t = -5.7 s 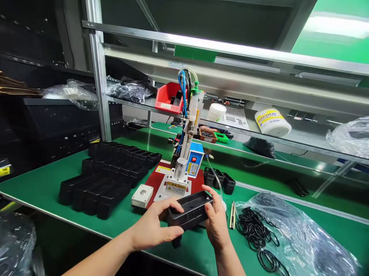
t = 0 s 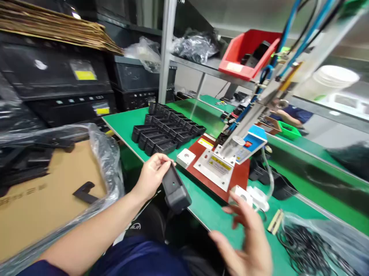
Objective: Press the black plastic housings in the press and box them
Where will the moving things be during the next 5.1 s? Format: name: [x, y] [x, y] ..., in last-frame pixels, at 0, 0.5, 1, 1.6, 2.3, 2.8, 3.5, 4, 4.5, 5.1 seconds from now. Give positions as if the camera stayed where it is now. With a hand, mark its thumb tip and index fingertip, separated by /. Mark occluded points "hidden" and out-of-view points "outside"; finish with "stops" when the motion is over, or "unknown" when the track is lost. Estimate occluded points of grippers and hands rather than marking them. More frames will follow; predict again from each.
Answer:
ribbed black plastic housing base: [175, 188] [202, 214] [200, 218] [190, 215] [217, 190] [242, 141] [239, 145] [235, 142] stops
black rubber O-ring: hidden [262, 216] [262, 216] [262, 216] [262, 216] [262, 216] [262, 216] [262, 216] [265, 219] [299, 207]
left hand: [172, 161]/[169, 161] [197, 210]/[204, 216] [202, 253]/[205, 218] [177, 194]/[187, 197] [203, 178]/[208, 172] [237, 124]/[239, 128] [230, 128]/[234, 131] [200, 157]/[203, 153] [192, 168]/[196, 165] [192, 167]/[196, 166]
right hand: [218, 228]/[239, 199] [207, 212]/[204, 206] [201, 231]/[204, 206] [205, 229]/[205, 209] [225, 210]/[230, 192] [251, 143]/[253, 139] [243, 150]/[247, 145] [295, 202]/[289, 199] [265, 227]/[263, 220] [291, 201]/[288, 202]

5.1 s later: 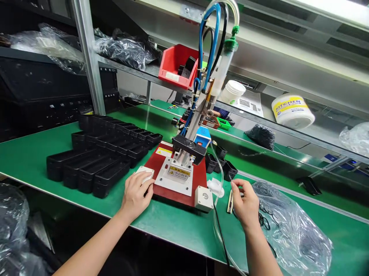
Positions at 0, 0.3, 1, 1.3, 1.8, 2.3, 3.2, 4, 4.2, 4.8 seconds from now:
black rubber O-ring: [237, 189] [199, 155] [196, 146] [185, 142] hidden hidden hidden hidden hidden hidden
left hand: [150, 184]/[155, 182] [149, 184]/[155, 182] [149, 184]/[155, 182] [148, 184]/[155, 182] [148, 184]/[154, 182] [148, 183]/[155, 181] [147, 182]/[151, 176] [148, 178]/[146, 175] [147, 181]/[146, 177] [147, 182]/[148, 178]
right hand: [232, 184]/[232, 184] [206, 158]/[205, 160] [202, 154]/[198, 149] [190, 147]/[187, 145] [191, 148]/[191, 141] [189, 152]/[189, 144] [209, 196]/[207, 190] [207, 202]/[206, 195] [207, 203]/[207, 195] [209, 200]/[207, 195]

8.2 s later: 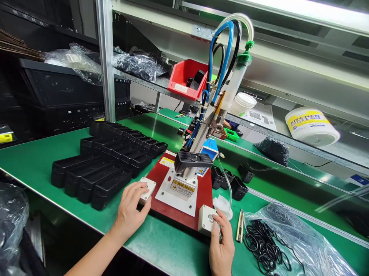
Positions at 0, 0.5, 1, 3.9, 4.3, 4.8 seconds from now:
black plastic housing cover: hidden hidden hidden outside outside [207, 269]
right hand: [215, 226]/[213, 217] [214, 226]/[212, 217] [215, 227]/[214, 219] outside outside outside/[215, 254]

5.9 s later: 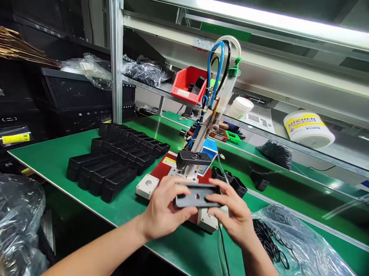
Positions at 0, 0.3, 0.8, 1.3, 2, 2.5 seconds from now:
black plastic housing cover: [197, 196] [197, 153] [195, 152] [196, 153] stops
left hand: [194, 208]/[191, 195] [194, 156]/[191, 151] [188, 146]/[189, 151] [188, 140]/[193, 141] [189, 143]/[196, 144] [189, 144]/[196, 146]
right hand: [209, 208]/[207, 198] [205, 159]/[205, 156] [210, 152]/[202, 155] [209, 155]/[201, 157] [208, 160]/[200, 159] [209, 160]/[201, 160]

